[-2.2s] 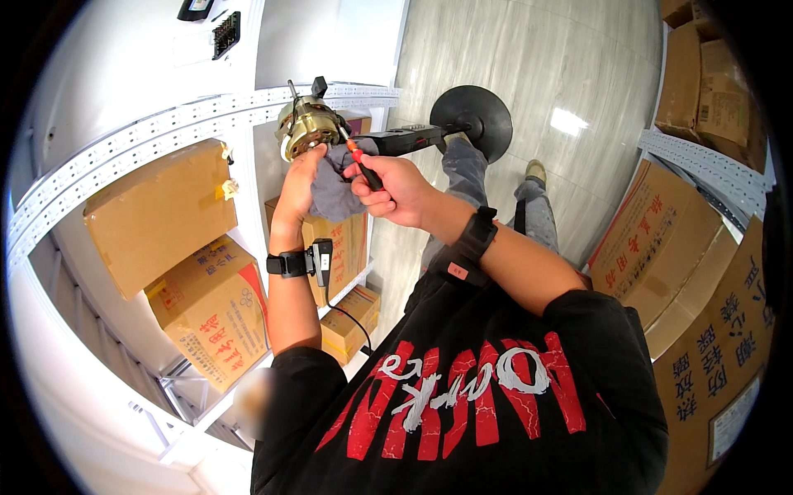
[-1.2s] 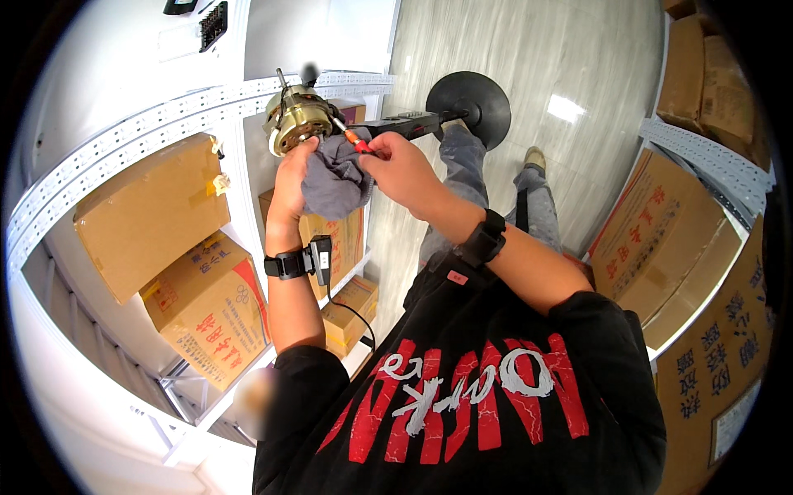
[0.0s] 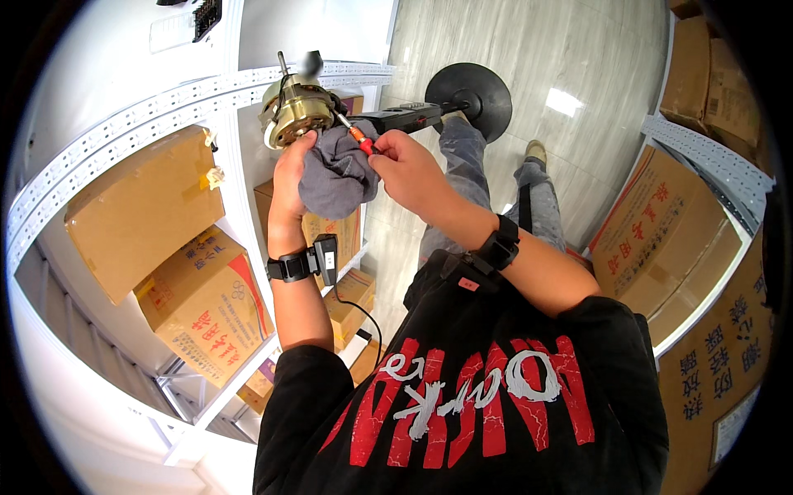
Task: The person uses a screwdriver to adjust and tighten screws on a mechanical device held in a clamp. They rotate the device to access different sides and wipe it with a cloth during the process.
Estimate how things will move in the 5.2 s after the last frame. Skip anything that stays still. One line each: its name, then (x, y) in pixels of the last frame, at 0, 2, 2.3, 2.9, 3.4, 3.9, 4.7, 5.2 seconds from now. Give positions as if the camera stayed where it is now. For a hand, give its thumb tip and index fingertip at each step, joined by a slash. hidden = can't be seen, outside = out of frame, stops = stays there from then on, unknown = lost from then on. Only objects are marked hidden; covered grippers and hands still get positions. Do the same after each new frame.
red and black screwdriver: (365, 144) (378, 99) (383, 130) (367, 119) (367, 124) (358, 132) (369, 124) (370, 130)
gray cloth: (337, 172) (377, 143) (364, 151) (351, 161) (338, 173) (332, 184) stops
left hand: (309, 134)/(321, 135) (334, 108)/(360, 111) (329, 115)/(352, 117) (323, 119)/(349, 120) (315, 131)/(335, 131) (312, 138)/(340, 136) (316, 137)/(333, 131) (308, 140)/(338, 134)
right hand: (371, 158)/(374, 157) (385, 103)/(400, 105) (379, 125)/(379, 132) (366, 126)/(381, 134) (372, 131)/(382, 136) (360, 140)/(363, 158) (376, 134)/(384, 135) (383, 150)/(390, 143)

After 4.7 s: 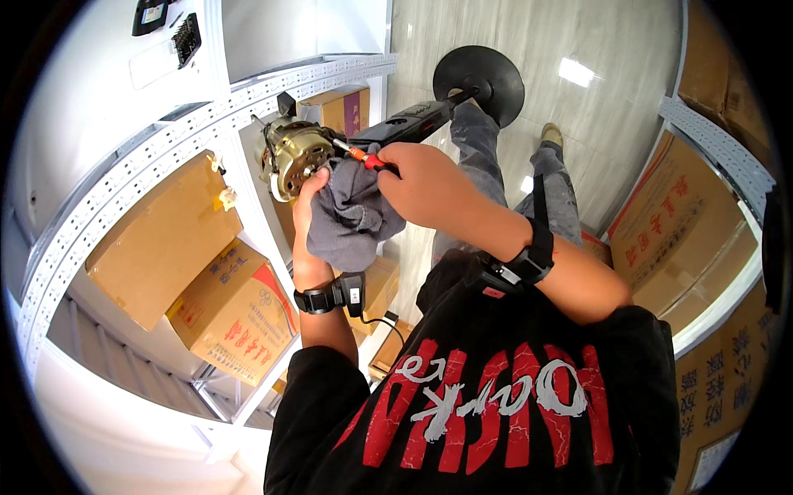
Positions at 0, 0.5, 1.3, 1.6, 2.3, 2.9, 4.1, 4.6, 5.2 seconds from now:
pedestal fan with exposed brass motor: (296, 153) (295, 156) (301, 155) (300, 153) (297, 164) (295, 169) (292, 175) (294, 173) (310, 163)
gray cloth: (349, 215) (346, 218) (355, 211) (358, 203) (358, 212) (366, 214) (360, 223) (362, 218) (369, 220)
left hand: (320, 172)/(337, 158) (311, 180)/(342, 165) (305, 173)/(361, 157) (309, 176)/(376, 161) (317, 197)/(384, 190) (319, 191)/(389, 187) (320, 197)/(372, 191) (327, 191)/(376, 187) (344, 174)/(378, 167)
right hand: (379, 172)/(388, 170) (388, 190)/(395, 179) (388, 183)/(396, 188) (391, 182)/(399, 176) (399, 181)/(393, 150) (414, 172)/(398, 142) (392, 174)/(396, 173) (400, 179)/(396, 152) (390, 164)/(394, 184)

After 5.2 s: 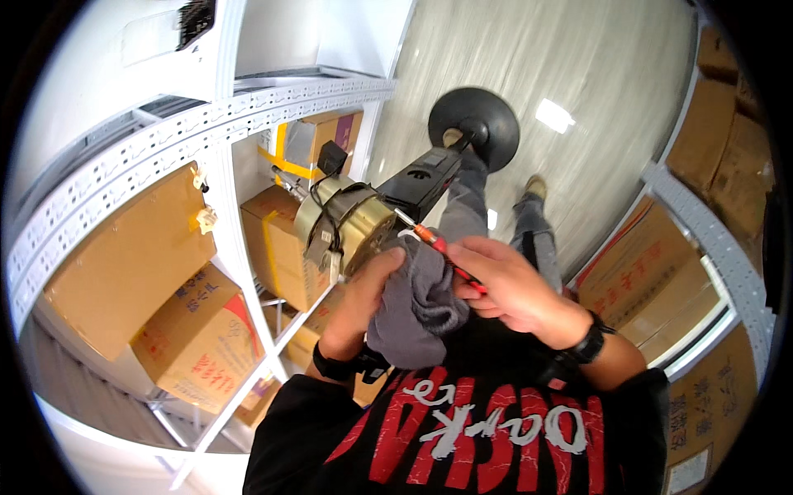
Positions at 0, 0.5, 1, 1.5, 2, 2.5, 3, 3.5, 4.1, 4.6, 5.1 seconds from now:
pedestal fan with exposed brass motor: (347, 223) (342, 193) (336, 195) (337, 187) (330, 202) (329, 203) (333, 193) (325, 201) (328, 181) (331, 188) (342, 183)
red and black screwdriver: (444, 247) (462, 205) (458, 223) (434, 194) (431, 202) (419, 212) (423, 218) (410, 219) (414, 256) (417, 225) (434, 221)
gray cloth: (416, 301) (442, 254) (428, 246) (434, 235) (422, 258) (414, 259) (407, 255) (396, 258) (371, 253) (400, 251) (421, 248)
left hand: (393, 247)/(425, 241) (399, 192)/(430, 202) (398, 197)/(429, 205) (391, 190)/(424, 192) (387, 216)/(417, 217) (386, 215)/(413, 224) (377, 217)/(394, 225) (371, 221)/(387, 223) (358, 226)/(365, 221) (370, 212)/(389, 219) (386, 208)/(408, 208)
right hand: (453, 248)/(449, 267) (456, 204)/(438, 206) (433, 203)/(447, 231) (440, 206)/(458, 197) (440, 215)/(450, 206) (430, 218)/(439, 232) (433, 235)/(447, 227) (412, 230)/(421, 225) (415, 260)/(415, 270) (417, 234)/(412, 235) (438, 223)/(436, 231)

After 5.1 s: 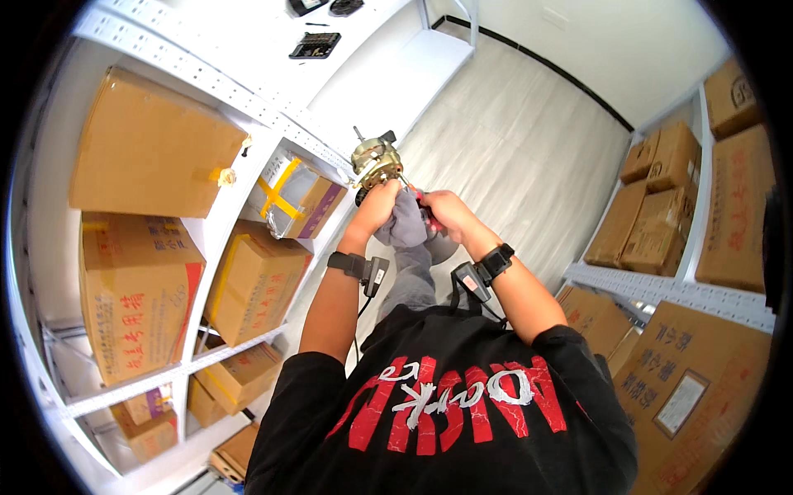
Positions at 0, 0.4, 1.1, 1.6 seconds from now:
red and black screwdriver: (419, 198) (431, 195) (436, 187) hidden
gray cloth: (404, 220) (417, 215) (424, 210) (425, 204)
left hand: (396, 181)/(402, 195) (405, 181)/(417, 189) (415, 179)/(422, 179) (411, 170)/(424, 178)
right hand: (421, 198)/(417, 208) (434, 189)/(426, 197) (429, 183)/(433, 189) (433, 180)/(442, 184)

